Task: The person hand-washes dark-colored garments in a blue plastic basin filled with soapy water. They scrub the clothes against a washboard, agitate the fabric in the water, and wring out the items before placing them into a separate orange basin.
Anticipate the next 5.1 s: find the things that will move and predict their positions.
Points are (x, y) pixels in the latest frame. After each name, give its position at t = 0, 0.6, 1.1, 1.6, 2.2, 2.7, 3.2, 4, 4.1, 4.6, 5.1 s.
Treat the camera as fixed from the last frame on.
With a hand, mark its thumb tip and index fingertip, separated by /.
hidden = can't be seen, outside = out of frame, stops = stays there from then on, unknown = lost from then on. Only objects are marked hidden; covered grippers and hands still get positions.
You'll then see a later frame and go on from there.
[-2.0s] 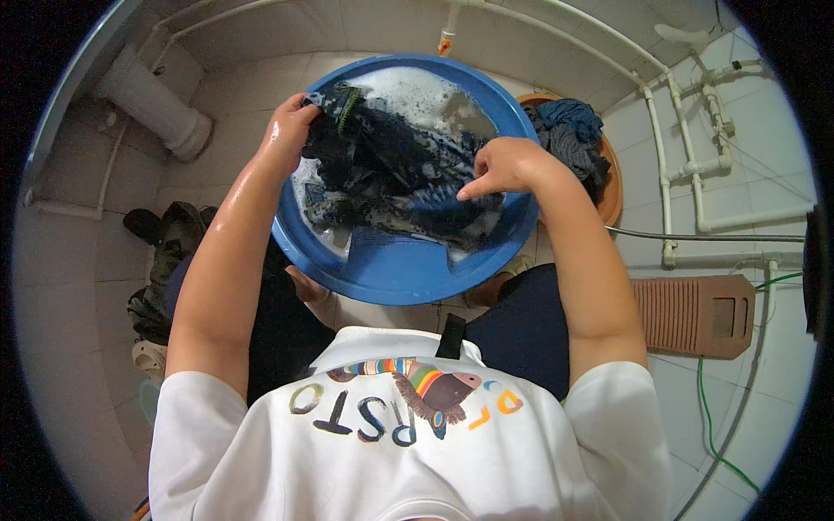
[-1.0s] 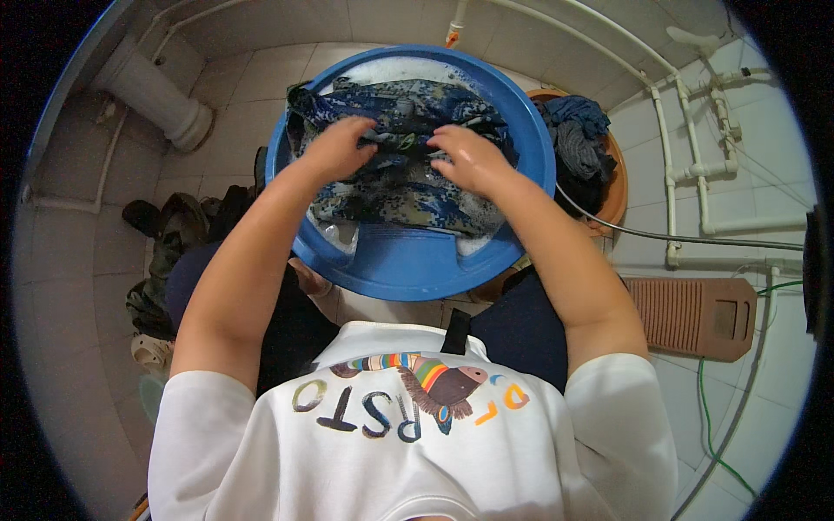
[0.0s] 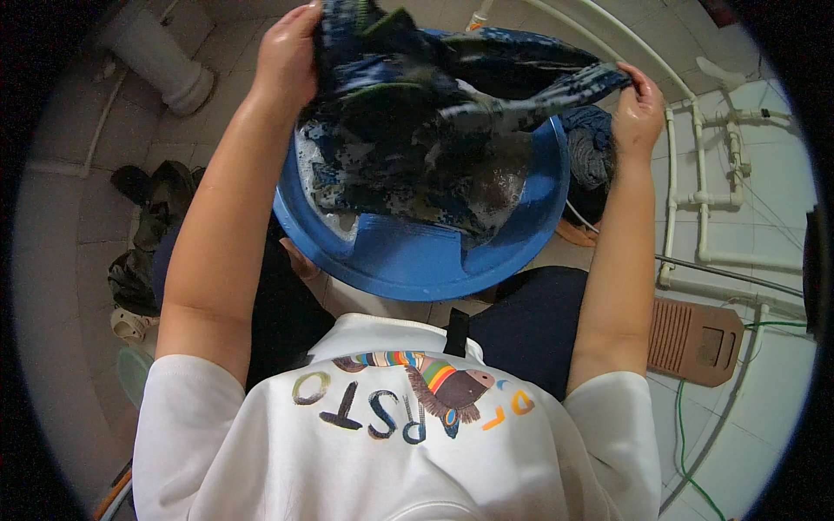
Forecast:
blue camouflage garment: (410, 117) (415, 142) (420, 141) (420, 145) (411, 144) (428, 145) (421, 131) (425, 122) (427, 120) (452, 134) (494, 142)
left hand: (317, 9)/(334, 8) (362, 136)/(361, 115) (373, 123)/(384, 111) (376, 197)/(396, 188) (411, 223)/(423, 204) (393, 120)/(395, 77) (365, 136)/(353, 112) (499, 164)/(483, 166) (524, 176)/(503, 170) (425, 104)/(448, 85) (406, 208)/(392, 199)
right hand: (625, 87)/(614, 66) (456, 151)/(459, 133) (505, 127)/(504, 116) (480, 194)/(498, 203) (531, 118)/(522, 114) (483, 144)/(477, 131) (448, 170)/(473, 142) (430, 64)/(427, 46) (441, 63)/(423, 45) (524, 155)/(487, 134) (632, 133)/(637, 102)

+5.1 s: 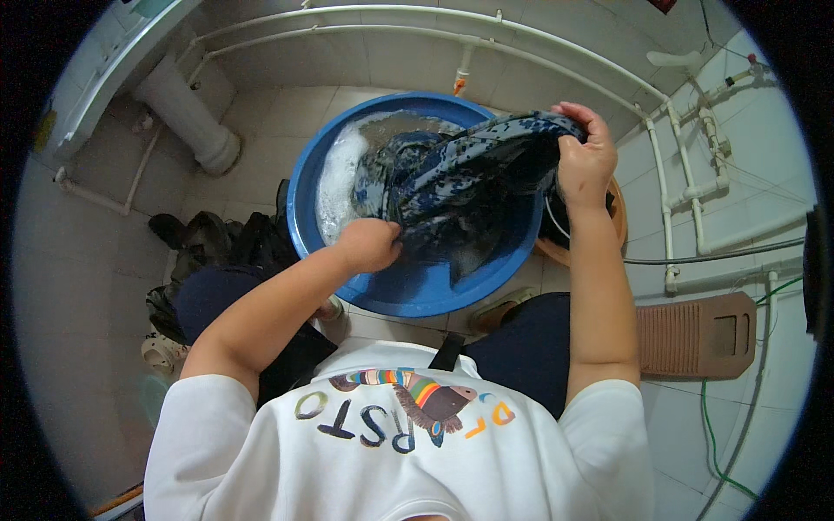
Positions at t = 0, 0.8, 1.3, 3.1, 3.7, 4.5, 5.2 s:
blue camouflage garment: (456, 176) (464, 163) (439, 187) (428, 204) (427, 218) (439, 181) (434, 197)
left hand: (399, 243)/(388, 238) (365, 99)/(366, 108) (341, 121)/(363, 127) (404, 174)/(400, 169) (394, 182)/(383, 187) (398, 175)/(412, 179) (420, 168)/(419, 173)
right hand: (566, 137)/(562, 109) (560, 131)/(566, 118) (523, 151)/(522, 147) (442, 166)/(457, 177) (446, 168)/(457, 170) (391, 183)/(397, 189) (439, 151)/(448, 165)

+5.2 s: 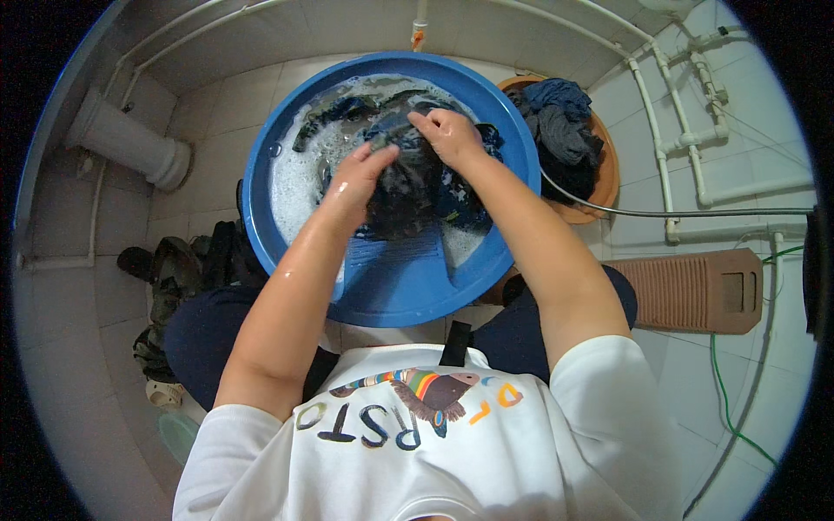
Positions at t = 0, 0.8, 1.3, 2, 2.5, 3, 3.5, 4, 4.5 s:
blue camouflage garment: (410, 176) (404, 177) (400, 169) (416, 161) (388, 167) (399, 176) (397, 164) (399, 145) (409, 163)
left hand: (388, 146)/(387, 149) (368, 162)/(377, 165) (355, 142)/(365, 136) (355, 148)/(383, 158) (355, 145)/(364, 130) (383, 158)/(369, 157) (357, 144)/(365, 141) (359, 154)/(381, 156) (384, 152)/(382, 145)
right hand: (408, 120)/(420, 133) (433, 142)/(450, 142) (439, 132)/(443, 129) (356, 185)/(367, 188) (427, 159)/(427, 145) (428, 143)/(452, 149) (429, 141)/(436, 130) (358, 156)/(371, 169) (437, 128)/(458, 132)

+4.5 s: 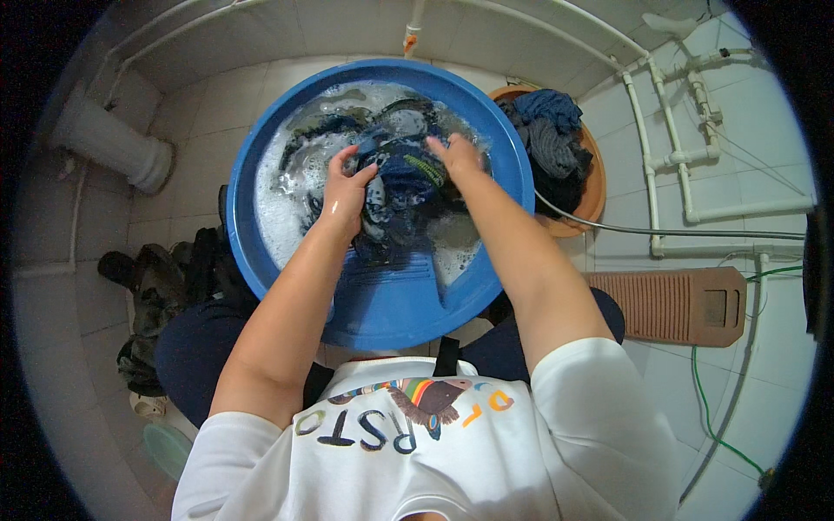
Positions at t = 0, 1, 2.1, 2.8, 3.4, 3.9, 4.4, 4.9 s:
blue camouflage garment: (397, 176) (396, 181) (377, 187) (387, 184) (375, 183) (374, 154) (366, 147) (384, 145)
left hand: (374, 166)/(371, 158) (374, 162)/(382, 166) (371, 172)/(371, 176) (333, 221)/(330, 195) (335, 234)/(337, 177) (367, 208)/(348, 174) (367, 195)/(342, 207) (338, 216)/(330, 174)
right hand: (427, 140)/(447, 143) (372, 157)/(384, 165) (432, 156)/(437, 142) (420, 142)/(444, 125) (399, 150)/(401, 125) (381, 200)/(381, 142) (409, 168)/(415, 146) (413, 160)/(425, 125)

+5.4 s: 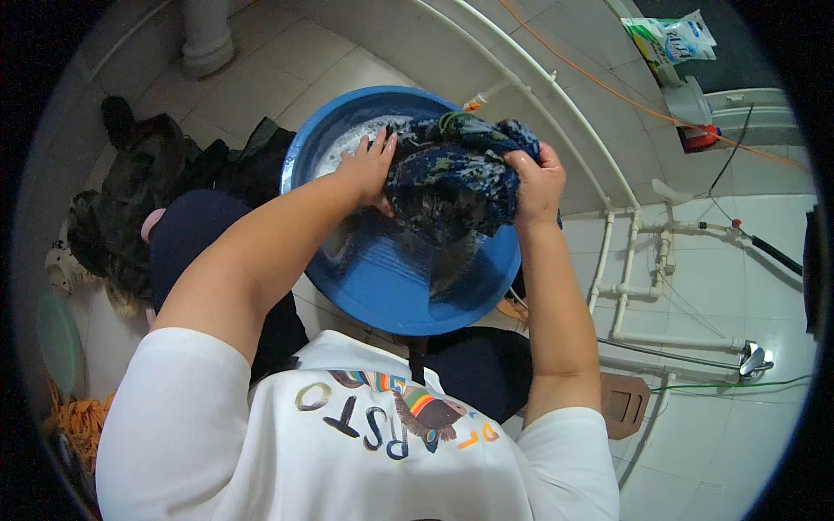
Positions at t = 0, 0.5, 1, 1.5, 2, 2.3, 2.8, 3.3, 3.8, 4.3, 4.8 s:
blue camouflage garment: (453, 176) (480, 142) (446, 153) (466, 149) (449, 141) (441, 138) (462, 174) (456, 181) (487, 177) (569, 242) (545, 230)
left hand: (380, 204)/(395, 135) (459, 124)/(474, 116) (465, 124)/(478, 127) (460, 131)/(478, 137) (457, 128)/(471, 127) (449, 110)/(462, 109) (465, 158)/(479, 163) (457, 165)/(473, 173) (465, 154)/(449, 158) (447, 192)/(434, 180) (432, 205)/(422, 184)
right hand: (510, 153)/(510, 144) (545, 170)/(553, 140) (479, 204)/(505, 197) (531, 183)/(496, 165) (513, 175)/(488, 156) (518, 178)/(462, 172) (523, 189)/(493, 164) (511, 192)/(480, 172) (534, 216)/(506, 187) (572, 252)/(551, 251) (494, 204)/(489, 199)

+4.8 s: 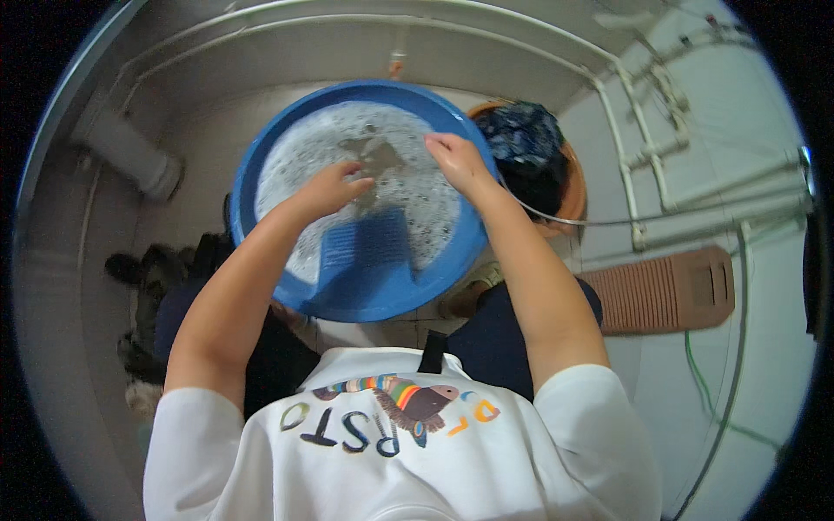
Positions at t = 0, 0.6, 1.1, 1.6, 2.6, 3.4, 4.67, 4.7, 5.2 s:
pink slipper: hidden hidden (154, 370) (141, 412) (149, 457) (149, 457) (149, 457) (149, 457) hidden
black garment: hidden (242, 240) (242, 240) (242, 240) (233, 252) (189, 331) (240, 127) (260, 125) (367, 196)
grey-green garment: hidden hidden (208, 318) (208, 318) (228, 318) (138, 334) (156, 344) stops
left hand: (370, 183)/(358, 169) (249, 141)/(236, 117) (200, 339)/(181, 328) (179, 369)/(177, 370) (239, 324)/(227, 320) (110, 402)/(123, 408) (97, 220)/(108, 187) (110, 207)/(125, 171) (288, 193)/(271, 185)
right hand: (427, 144)/(427, 141) (357, 208)/(351, 179) (364, 243)/(356, 227) (369, 234)/(361, 224) (375, 227)/(370, 219) (374, 227)/(370, 219) (342, 205)/(340, 185) (340, 202)/(340, 178) (435, 152)/(446, 140)

